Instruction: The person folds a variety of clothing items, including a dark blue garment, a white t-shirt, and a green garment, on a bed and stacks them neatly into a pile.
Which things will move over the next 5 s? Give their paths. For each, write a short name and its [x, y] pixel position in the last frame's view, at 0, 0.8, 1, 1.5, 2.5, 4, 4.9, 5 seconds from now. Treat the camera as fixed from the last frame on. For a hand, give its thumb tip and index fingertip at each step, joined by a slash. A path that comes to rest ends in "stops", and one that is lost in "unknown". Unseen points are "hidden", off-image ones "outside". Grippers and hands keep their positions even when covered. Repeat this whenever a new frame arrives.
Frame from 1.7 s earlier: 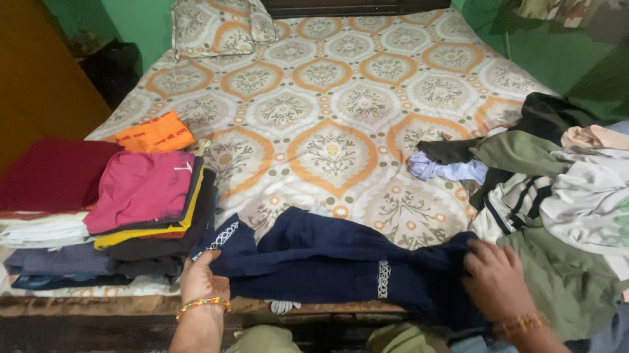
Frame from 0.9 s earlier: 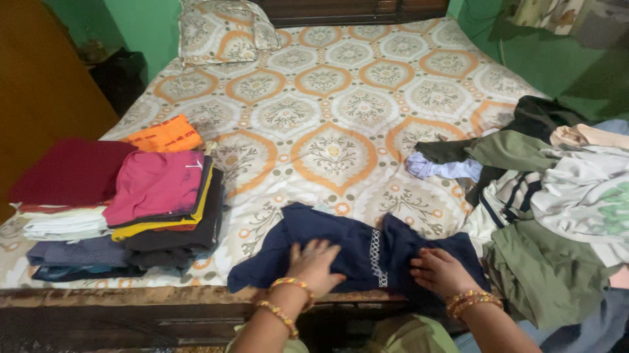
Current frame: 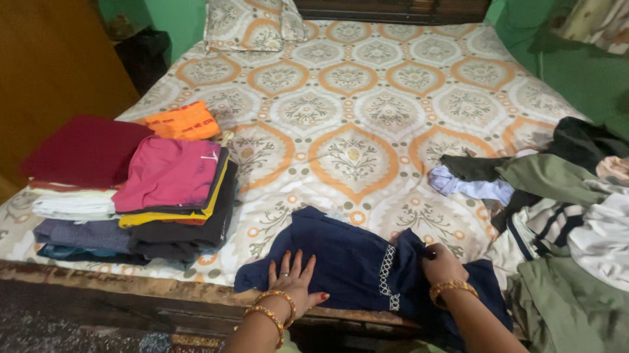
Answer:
dark blue garment: [364, 267] [370, 275] [371, 276] [371, 275] [356, 270] [333, 262] [341, 267] [342, 269]
left hand: [327, 295]/[312, 255] [329, 300]/[312, 260] [328, 300]/[312, 261] [328, 301]/[312, 261] [326, 299]/[310, 259] [319, 301]/[308, 258] [319, 305]/[310, 262] [315, 300]/[309, 261]
right hand: [421, 255]/[433, 248] [466, 280]/[469, 266] [426, 281]/[437, 259] [471, 293]/[508, 290] [449, 266]/[469, 264] [358, 271]/[370, 246] [393, 282]/[413, 276] [397, 283]/[415, 276]

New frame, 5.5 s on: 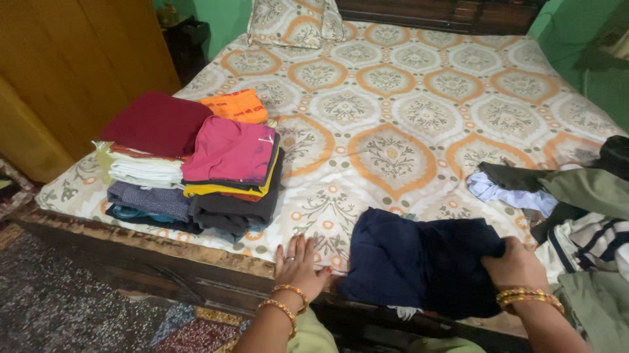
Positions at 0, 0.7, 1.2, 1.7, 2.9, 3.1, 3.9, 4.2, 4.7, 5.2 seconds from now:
dark blue garment: [425, 265] [397, 246] [388, 251] [394, 258] [341, 171] [281, 110] [232, 145] [235, 152] stops
left hand: [328, 269]/[310, 238] [331, 272]/[311, 237] [335, 271]/[313, 238] [336, 271]/[314, 236] [330, 228]/[318, 221] [326, 225]/[321, 223] [318, 238]/[309, 229] [327, 236]/[318, 220] [332, 297]/[313, 237] [342, 292]/[318, 243]
right hand: [483, 258]/[501, 247] [360, 261]/[362, 243] [370, 258]/[382, 230] [420, 242]/[441, 240] [365, 158]/[364, 146] [314, 96]/[315, 86] [269, 129]/[289, 125] [322, 206]/[339, 186] [360, 265]/[370, 240] [395, 280]/[401, 259]

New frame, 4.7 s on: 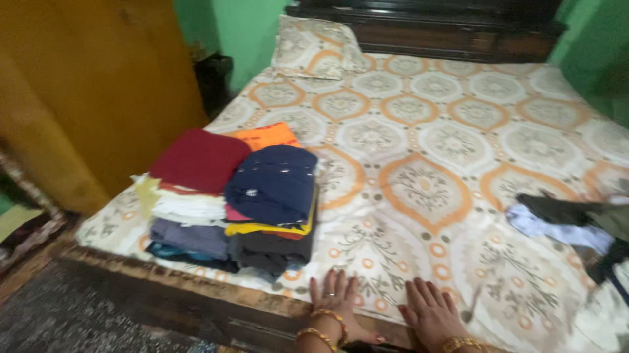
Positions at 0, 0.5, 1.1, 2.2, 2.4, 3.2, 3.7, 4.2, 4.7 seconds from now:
white t-shirt with green print: hidden outside outside outside outside outside [607, 318] [545, 302] [499, 313]
left hand: [378, 344]/[352, 275] [388, 339]/[357, 282] [462, 331]/[448, 310] [574, 351]/[566, 338] outside/[583, 348] [537, 316]/[488, 253] [480, 291]/[475, 276] [409, 241]/[401, 227] [369, 246]/[366, 235]
right hand: [402, 307]/[410, 278] [444, 326]/[446, 301] [609, 324]/[604, 316] outside outside outside outside outside [593, 240]/[572, 245]

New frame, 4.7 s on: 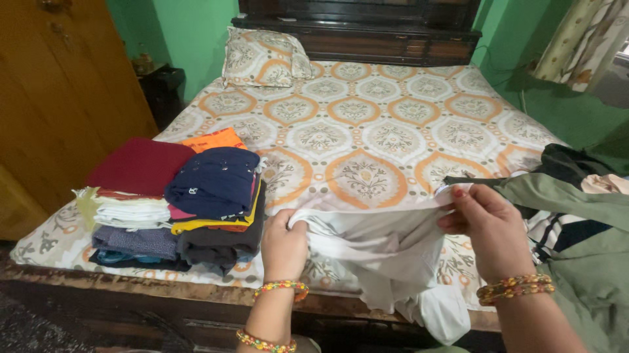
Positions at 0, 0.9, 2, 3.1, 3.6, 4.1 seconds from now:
white t-shirt with green print: [383, 250] [376, 282] [395, 178] [379, 218] [444, 255] [437, 243]
left hand: [300, 220]/[298, 212] [352, 217]/[360, 227] [268, 91]/[277, 79] [271, 58]/[278, 60] [489, 193]/[477, 181] [484, 298]/[447, 240]
right hand: [459, 191]/[449, 198] [376, 270]/[375, 240] [543, 156]/[551, 143] [461, 272]/[456, 252] [515, 249]/[501, 245] [529, 228]/[512, 223]

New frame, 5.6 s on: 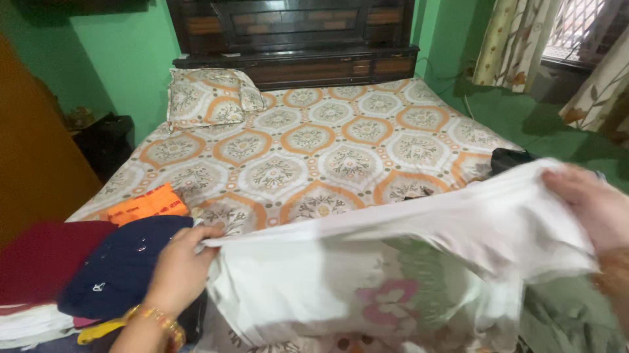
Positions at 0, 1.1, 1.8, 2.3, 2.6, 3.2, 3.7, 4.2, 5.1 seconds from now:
white t-shirt with green print: [383, 275] [367, 293] [373, 303] [361, 291] [358, 287] [356, 279] [361, 294] stops
left hand: [214, 247]/[217, 235] outside outside [259, 302]/[247, 291] [264, 331]/[247, 348] [267, 328]/[250, 328] outside/[256, 349] outside/[293, 332] outside/[290, 321]
right hand: [550, 177]/[538, 181] [525, 327]/[517, 323] outside/[533, 336] [496, 272]/[483, 274] [473, 306]/[486, 304] [460, 330]/[459, 313] [480, 351]/[476, 348] [445, 334]/[440, 318] [401, 335]/[406, 309]

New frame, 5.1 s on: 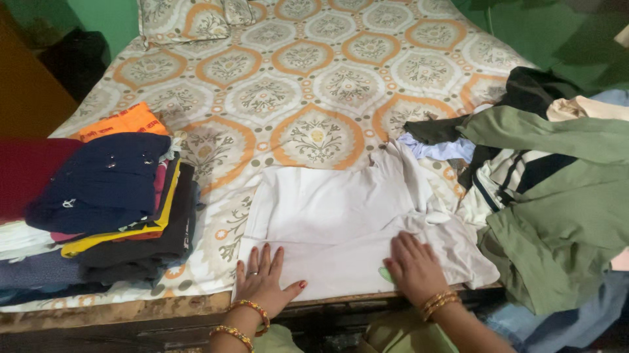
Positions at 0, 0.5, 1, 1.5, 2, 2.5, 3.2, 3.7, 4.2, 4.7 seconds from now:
white t-shirt with green print: [349, 227] [351, 227] [345, 223] [345, 223] [350, 223] [339, 230] [336, 228] [345, 221] [345, 229] [351, 230]
left hand: [305, 283]/[279, 248] [304, 285]/[277, 249] [279, 246]/[269, 236] [266, 197]/[255, 191] [285, 181]/[284, 157] [264, 176]/[255, 169] [262, 177]/[253, 179] [263, 172]/[255, 174] [263, 171]/[256, 175] [256, 180]/[257, 173]
right hand: [390, 261]/[396, 238] [414, 253]/[425, 230] [400, 243]/[413, 218] [385, 236]/[410, 212] [384, 234]/[407, 209] [383, 232]/[405, 208] [386, 230]/[408, 204] [389, 197]/[401, 185] [397, 150]/[406, 148] [446, 172]/[444, 165]

